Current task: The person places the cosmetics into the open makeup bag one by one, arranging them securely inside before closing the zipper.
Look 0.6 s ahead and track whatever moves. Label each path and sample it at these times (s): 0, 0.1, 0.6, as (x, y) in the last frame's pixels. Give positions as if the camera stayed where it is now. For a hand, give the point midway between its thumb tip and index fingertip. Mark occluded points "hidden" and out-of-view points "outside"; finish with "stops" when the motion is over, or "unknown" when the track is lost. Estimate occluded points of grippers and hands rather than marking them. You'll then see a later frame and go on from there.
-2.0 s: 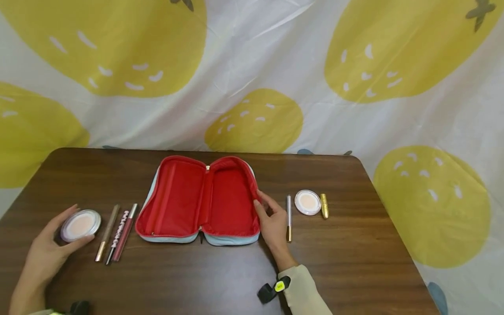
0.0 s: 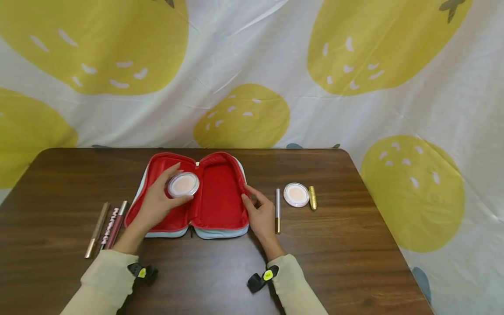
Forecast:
round powder compact with clear lid: (183, 185) (188, 183) (208, 178)
left hand: (193, 179) (198, 177) (216, 172)

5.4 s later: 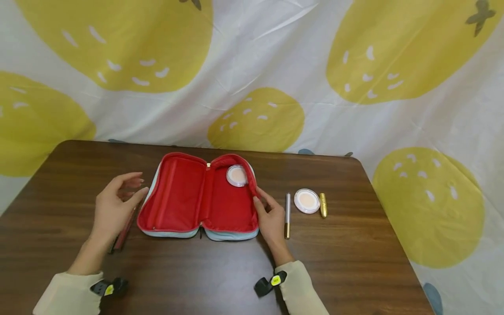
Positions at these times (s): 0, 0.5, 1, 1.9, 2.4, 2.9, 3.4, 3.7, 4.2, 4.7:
brown and gold makeup pencil: (110, 223) (110, 223) (110, 223) (114, 214) (114, 213) (114, 212) (109, 204) (118, 192) (150, 181) (172, 182)
left hand: (154, 180) (128, 194) (122, 204) (124, 209) (126, 209) (125, 209) (121, 203) (129, 193) (160, 181) (179, 181)

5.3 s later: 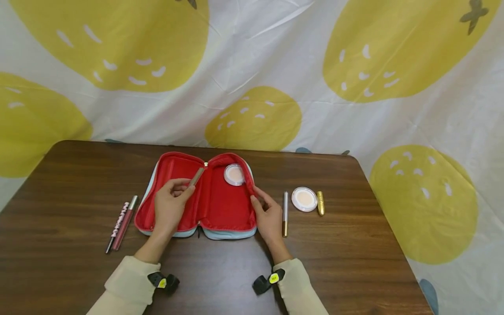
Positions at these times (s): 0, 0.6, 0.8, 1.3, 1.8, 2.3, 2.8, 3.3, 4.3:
brown and gold makeup pencil: (192, 183) (204, 184) (205, 185) (207, 187) (209, 184) (212, 185) (216, 183) (219, 184) (222, 185)
left hand: (198, 181) (211, 181) (212, 181) (214, 182) (216, 180) (216, 183) (221, 182) (224, 181) (228, 184)

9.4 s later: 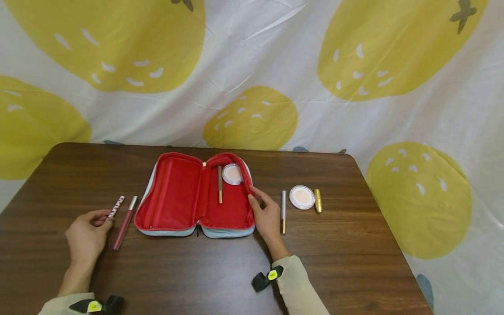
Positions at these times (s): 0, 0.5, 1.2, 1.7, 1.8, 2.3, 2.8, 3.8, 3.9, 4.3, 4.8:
pink and black patterned eyeliner: (110, 216) (111, 217) (106, 205) (138, 188) (148, 187) (174, 182) (191, 180) (211, 178) (212, 178) (212, 180) (216, 184)
left hand: (121, 211) (122, 214) (116, 205) (147, 188) (156, 187) (180, 181) (196, 178) (216, 177) stops

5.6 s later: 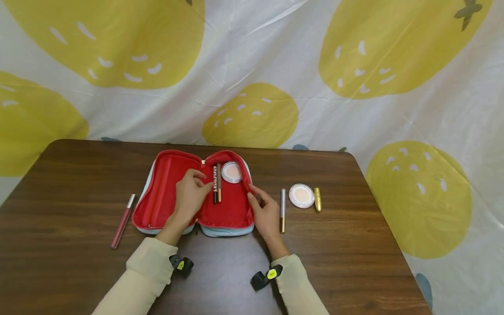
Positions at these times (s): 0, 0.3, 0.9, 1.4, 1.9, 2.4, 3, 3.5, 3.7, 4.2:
dark pink lip pen with silver cap: (123, 221) (123, 221) (123, 221) (123, 221) (125, 221) (132, 230) (125, 220) (124, 219) (123, 219) (117, 215)
left hand: (213, 178) (202, 178) (157, 179) (130, 194) (137, 204) (141, 208) (137, 209) (136, 209) (136, 209) (131, 205)

